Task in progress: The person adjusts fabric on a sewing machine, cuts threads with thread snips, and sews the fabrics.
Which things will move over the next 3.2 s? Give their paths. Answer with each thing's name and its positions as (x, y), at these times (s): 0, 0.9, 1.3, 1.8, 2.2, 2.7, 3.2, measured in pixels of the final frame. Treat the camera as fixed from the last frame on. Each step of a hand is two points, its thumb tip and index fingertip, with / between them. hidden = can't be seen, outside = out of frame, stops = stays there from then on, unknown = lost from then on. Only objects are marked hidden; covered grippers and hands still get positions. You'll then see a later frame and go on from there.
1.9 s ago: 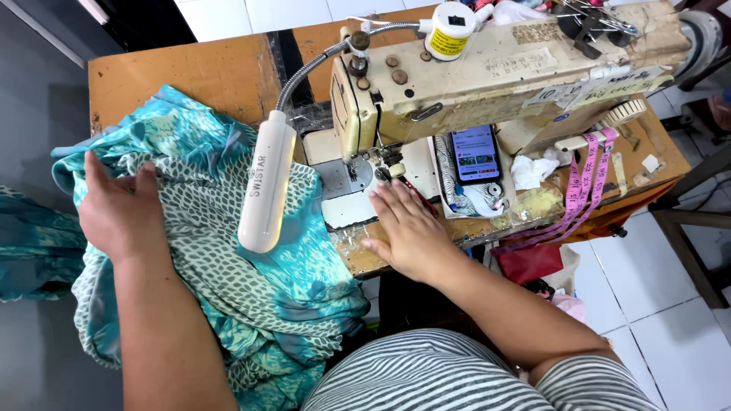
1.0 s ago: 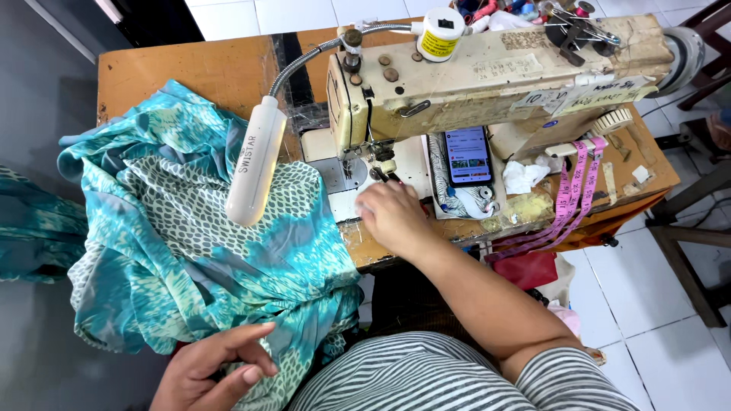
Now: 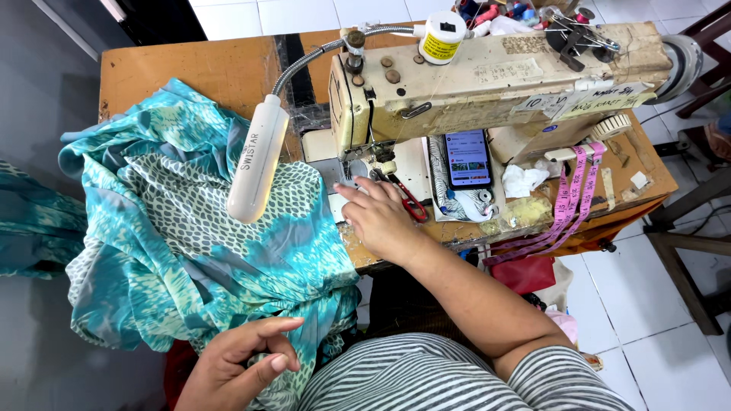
teal and white patterned fabric: (209, 232) (209, 232) (209, 232) (209, 232) (209, 232) (202, 237) (208, 247)
left hand: (285, 351)/(300, 316) (258, 367)/(275, 327) (251, 369)/(270, 331) (253, 370)/(271, 332) (262, 367)/(281, 331) (319, 356)/(328, 326) (355, 332)/(330, 337)
right hand: (352, 220)/(351, 221) (353, 188)/(354, 180) (383, 188)/(354, 173) (351, 182)/(354, 188) (366, 186)/(355, 187) (344, 367)/(295, 295) (507, 255)/(493, 239)

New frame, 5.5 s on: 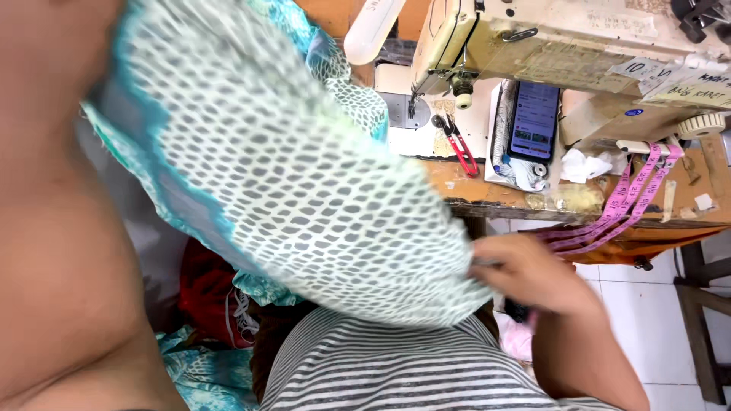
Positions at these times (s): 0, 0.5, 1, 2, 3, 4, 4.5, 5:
teal and white patterned fabric: (268, 171) (279, 165) (274, 169) (279, 158) (291, 159) (305, 157) (301, 146) (308, 166)
left hand: (171, 41)/(185, 39) (306, 281)/(333, 267) (314, 273)/(324, 269) (328, 178)/(334, 177) (312, 109)/(309, 100) (351, 83)/(361, 79) (311, 121)/(306, 100) (372, 133)/(374, 128)
right hand: (470, 272)/(459, 271) (390, 176)/(400, 148) (399, 183)/(404, 154) (329, 224)/(329, 163) (375, 192)/(386, 180) (393, 190)/(395, 183) (393, 221)/(390, 222) (412, 188)/(410, 182)

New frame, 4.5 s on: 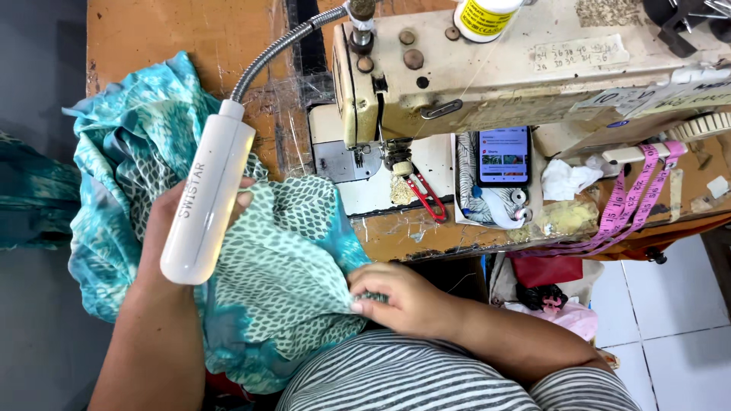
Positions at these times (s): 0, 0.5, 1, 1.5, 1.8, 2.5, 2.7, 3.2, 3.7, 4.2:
teal and white patterned fabric: (234, 234) (260, 232) (253, 238) (249, 236) (251, 239) (248, 251) (253, 254) (257, 284) (257, 285) (256, 267)
left hand: (238, 204)/(229, 178) (320, 184)/(321, 177) (327, 192)/(325, 177) (327, 194)/(328, 173) (325, 195)/(327, 165) (314, 184)/(322, 163) (321, 178)/(325, 165) (341, 228)/(340, 200) (339, 213)/(338, 214) (326, 181)/(328, 182)
right hand: (353, 303)/(351, 301) (372, 248)/(372, 234) (355, 202)/(340, 195) (367, 204)/(367, 191) (317, 242)/(337, 206) (334, 254)/(340, 221) (347, 248)/(347, 222) (351, 222)/(355, 222) (341, 250)/(350, 230) (355, 248)/(352, 220)

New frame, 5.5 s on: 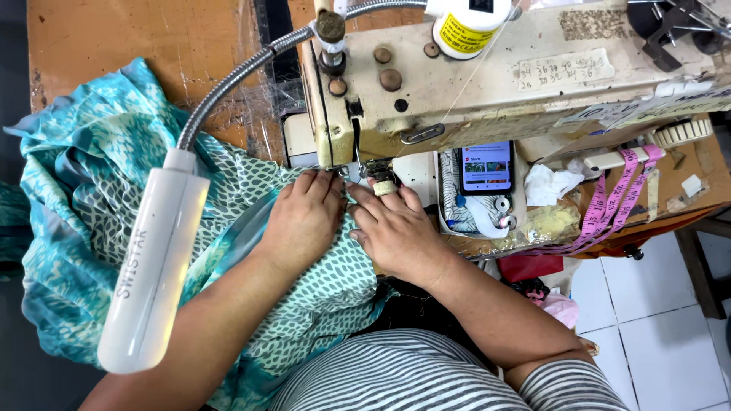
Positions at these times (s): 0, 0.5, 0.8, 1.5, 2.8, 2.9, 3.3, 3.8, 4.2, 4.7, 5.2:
teal and white patterned fabric: (223, 234) (240, 228) (249, 229) (230, 234) (210, 265) (209, 264) (209, 257) (215, 243) (213, 236) (220, 223) (229, 263)
left hand: (341, 200)/(339, 178) (337, 202)/(344, 183) (333, 215)/(345, 178) (345, 214)/(346, 181) (359, 266)/(354, 229) (357, 256)/(353, 223) (368, 254)/(350, 207) (370, 254)/(354, 206) (366, 234)/(352, 189) (298, 275)/(255, 234) (245, 219)/(210, 179)
right hand: (349, 234)/(352, 210) (494, 175)/(488, 157) (581, 168)/(585, 152) (551, 203)/(579, 168) (390, 350)/(396, 342) (387, 352)/(392, 341) (388, 347)/(393, 337) (388, 337)/(388, 328) (383, 317)/(380, 304) (382, 308)/(387, 304) (389, 258)/(383, 253)

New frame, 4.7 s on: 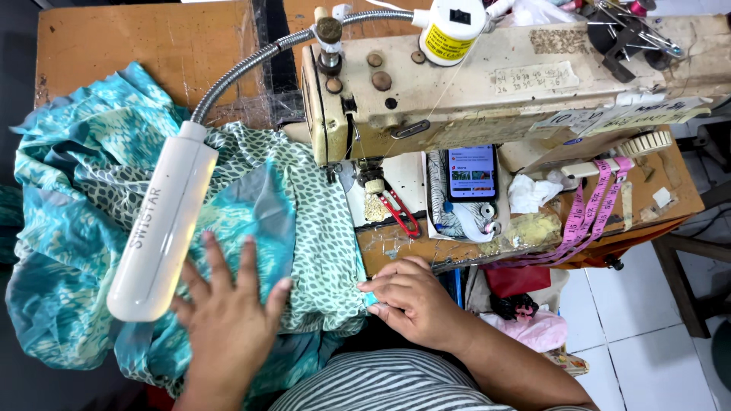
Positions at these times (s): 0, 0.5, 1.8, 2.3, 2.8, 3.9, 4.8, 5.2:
teal and white patterned fabric: (211, 223) (218, 264) (190, 254) (187, 250) (187, 257) (200, 280) stops
left hand: (286, 277)/(245, 237) (235, 223)/(203, 184) (317, 317)/(304, 313) (298, 308)/(283, 291) (275, 342)/(271, 340) (364, 361)/(364, 357) (347, 351)/(348, 348) (338, 346)/(342, 346)
right hand: (369, 309)/(373, 306) (376, 260)/(370, 256) (349, 292)/(343, 296) (358, 291)/(360, 298) (360, 289)/(361, 302) (373, 319)/(365, 331) stops

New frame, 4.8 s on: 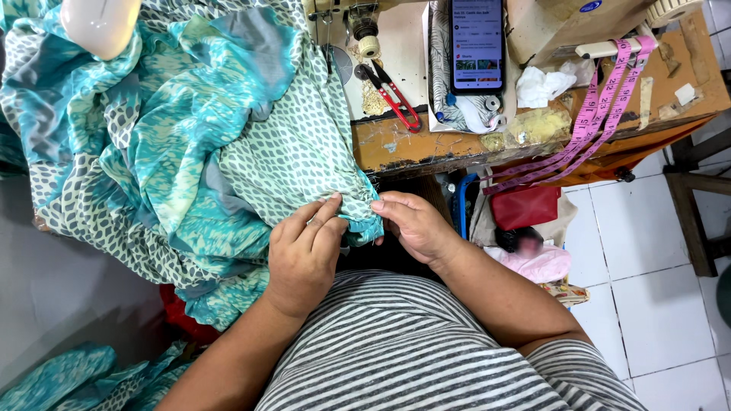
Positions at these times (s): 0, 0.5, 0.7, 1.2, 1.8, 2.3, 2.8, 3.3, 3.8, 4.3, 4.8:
left hand: (342, 222)/(343, 221) (333, 216)/(337, 219) (326, 212)/(329, 210) (315, 206)/(326, 204) (319, 209)/(324, 212) (306, 204)/(316, 208) (338, 222)/(334, 210) (333, 210)/(332, 205) (345, 228)/(348, 206) (287, 194)/(281, 183) (362, 214)/(366, 203)
right hand: (372, 202)/(368, 217) (373, 201)/(367, 215) (369, 203)/(361, 215) (368, 202)/(361, 216) (367, 205)/(360, 218) (369, 197)/(362, 207) (368, 203)/(361, 214) (356, 210)/(352, 223) (362, 204)/(357, 216) (367, 201)/(357, 212) (372, 200)/(362, 216)

